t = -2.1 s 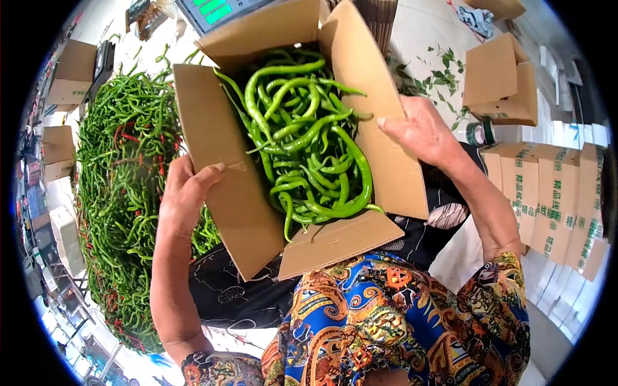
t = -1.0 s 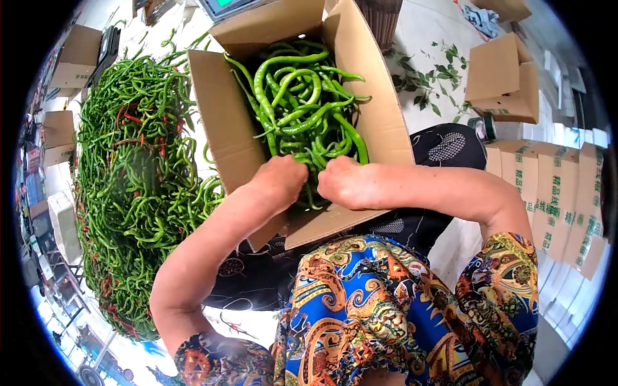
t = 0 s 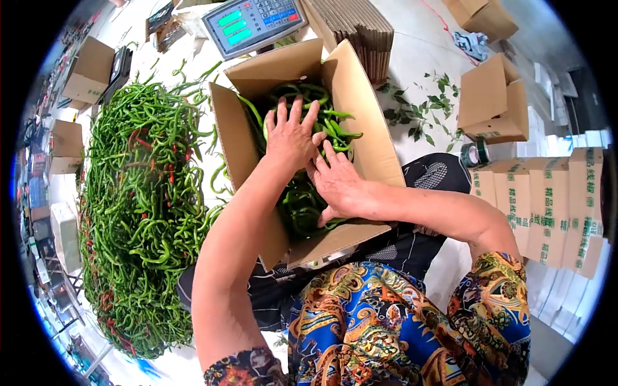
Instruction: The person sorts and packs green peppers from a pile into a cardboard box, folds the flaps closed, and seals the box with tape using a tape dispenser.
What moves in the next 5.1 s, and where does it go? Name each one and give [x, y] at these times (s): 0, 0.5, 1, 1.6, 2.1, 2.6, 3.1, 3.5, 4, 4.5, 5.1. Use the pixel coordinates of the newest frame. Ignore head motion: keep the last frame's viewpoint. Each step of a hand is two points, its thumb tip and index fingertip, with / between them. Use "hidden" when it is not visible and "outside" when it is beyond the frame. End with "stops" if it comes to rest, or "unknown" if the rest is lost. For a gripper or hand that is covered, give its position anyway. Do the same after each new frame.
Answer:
cardboard box of peppers: [305, 154] [305, 154] [305, 154] [306, 155] [304, 167] [306, 166] [306, 162] [305, 153] [308, 155] [310, 157] [305, 159]
bunch of green peppers: [307, 154] [314, 156] [314, 156] [313, 178] [320, 174] [319, 158] [327, 141] [304, 157] stops
left hand: [321, 132]/[315, 102] [306, 111]/[282, 93] [300, 111]/[269, 95] [297, 109]/[291, 106] [308, 130]/[293, 99] [316, 124]/[293, 101] [317, 121]/[296, 109] [334, 127]/[303, 104] [337, 136]/[331, 122] [339, 133]/[331, 118] [338, 132]/[328, 117]
right hand: [324, 221]/[311, 158] [306, 206]/[325, 158] [314, 171]/[326, 125] [288, 166]/[285, 113] [367, 265]/[342, 211] [334, 215]/[331, 195] [321, 212]/[323, 191] [360, 174]/[355, 149] [378, 144]/[369, 115] [379, 218]/[375, 206] [372, 230]/[374, 222]

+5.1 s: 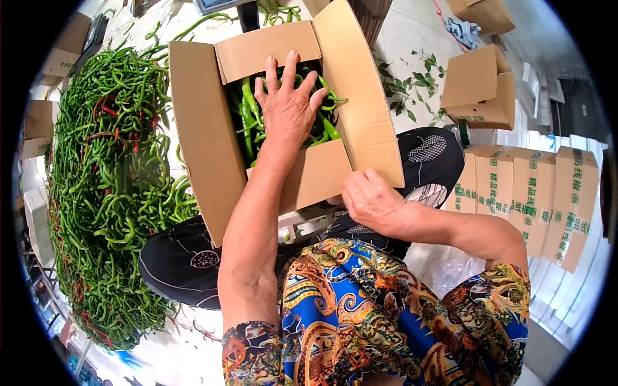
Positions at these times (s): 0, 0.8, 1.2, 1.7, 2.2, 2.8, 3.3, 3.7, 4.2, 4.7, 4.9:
cardboard box of peppers: [284, 118] [286, 116] [283, 113] [274, 120] [283, 118] [285, 117] [286, 121] [287, 117] [287, 118] [281, 92] [281, 93]
left hand: [323, 91]/[313, 75] [332, 94]/[317, 75] [327, 110]/[318, 79] [245, 69]/[242, 52] [271, 94]/[269, 64] [284, 98]/[265, 69] [279, 86]/[262, 62] [317, 201]/[295, 146] [316, 203]/[307, 149] [279, 171]/[300, 118] [290, 131]/[308, 85]
right hand: [356, 202]/[358, 193] [375, 113]/[371, 94] [369, 100]/[349, 83] [298, 138]/[300, 96] [291, 119]/[287, 91] [299, 109]/[298, 77] [277, 64]/[288, 32] [250, 49]/[270, 27] [249, 37]/[268, 23] [254, 20]/[274, 10] [253, 20]/[273, 11]

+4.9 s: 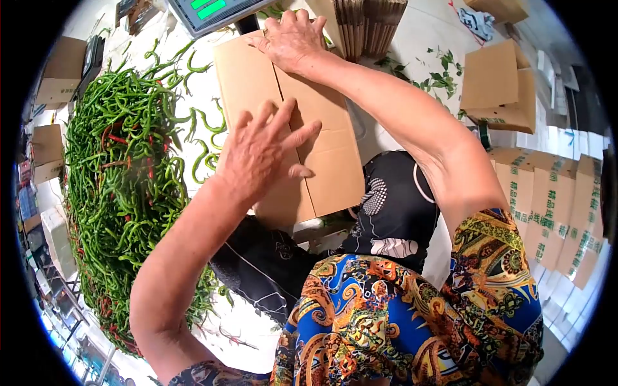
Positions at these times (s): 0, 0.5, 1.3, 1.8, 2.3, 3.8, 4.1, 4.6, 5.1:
cardboard box of peppers: [291, 127] [290, 132] [295, 111] [288, 115] [280, 119] stops
yellow tape dispenser: hidden hidden [414, 163] [408, 156] [441, 94] [289, 111] [282, 107] [296, 106] [305, 109]
left hand: [303, 173]/[318, 123] [319, 138]/[324, 98] [305, 93]/[308, 68] [298, 97]/[311, 67] [452, 160]/[415, 86] [164, 139]/[169, 142] [172, 150]/[176, 155] [233, 127]/[238, 132] [211, 115]/[221, 115]
right hand: [250, 42]/[272, 27] [256, 45]/[268, 31] [409, 146]/[413, 134] [410, 168]/[416, 162] [481, 114]/[461, 100] [322, 139]/[307, 82] [309, 132]/[297, 81] [317, 129]/[299, 80] [324, 124]/[301, 82]

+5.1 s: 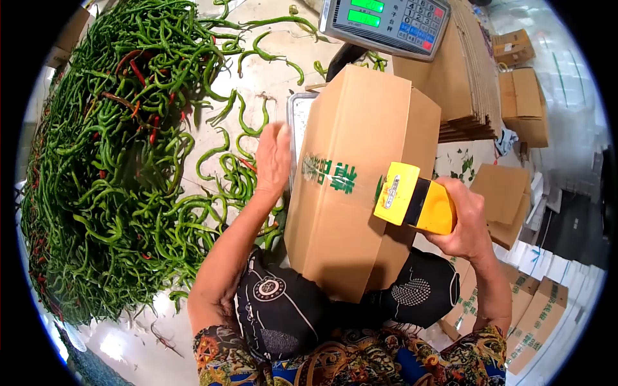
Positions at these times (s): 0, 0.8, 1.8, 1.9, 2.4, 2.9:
cardboard box of peppers: [359, 181] [400, 187] [386, 201] [384, 200] stops
left hand: [285, 127]/[287, 129] [414, 123]/[408, 74] [408, 112]/[399, 101] [406, 103]/[410, 81] [395, 96]/[402, 82] [400, 93]/[397, 85]
right hand: [425, 224]/[437, 184] [424, 225]/[446, 189] [420, 223]/[441, 193] [419, 225]/[440, 193] [421, 231]/[442, 197] [418, 235]/[433, 193]

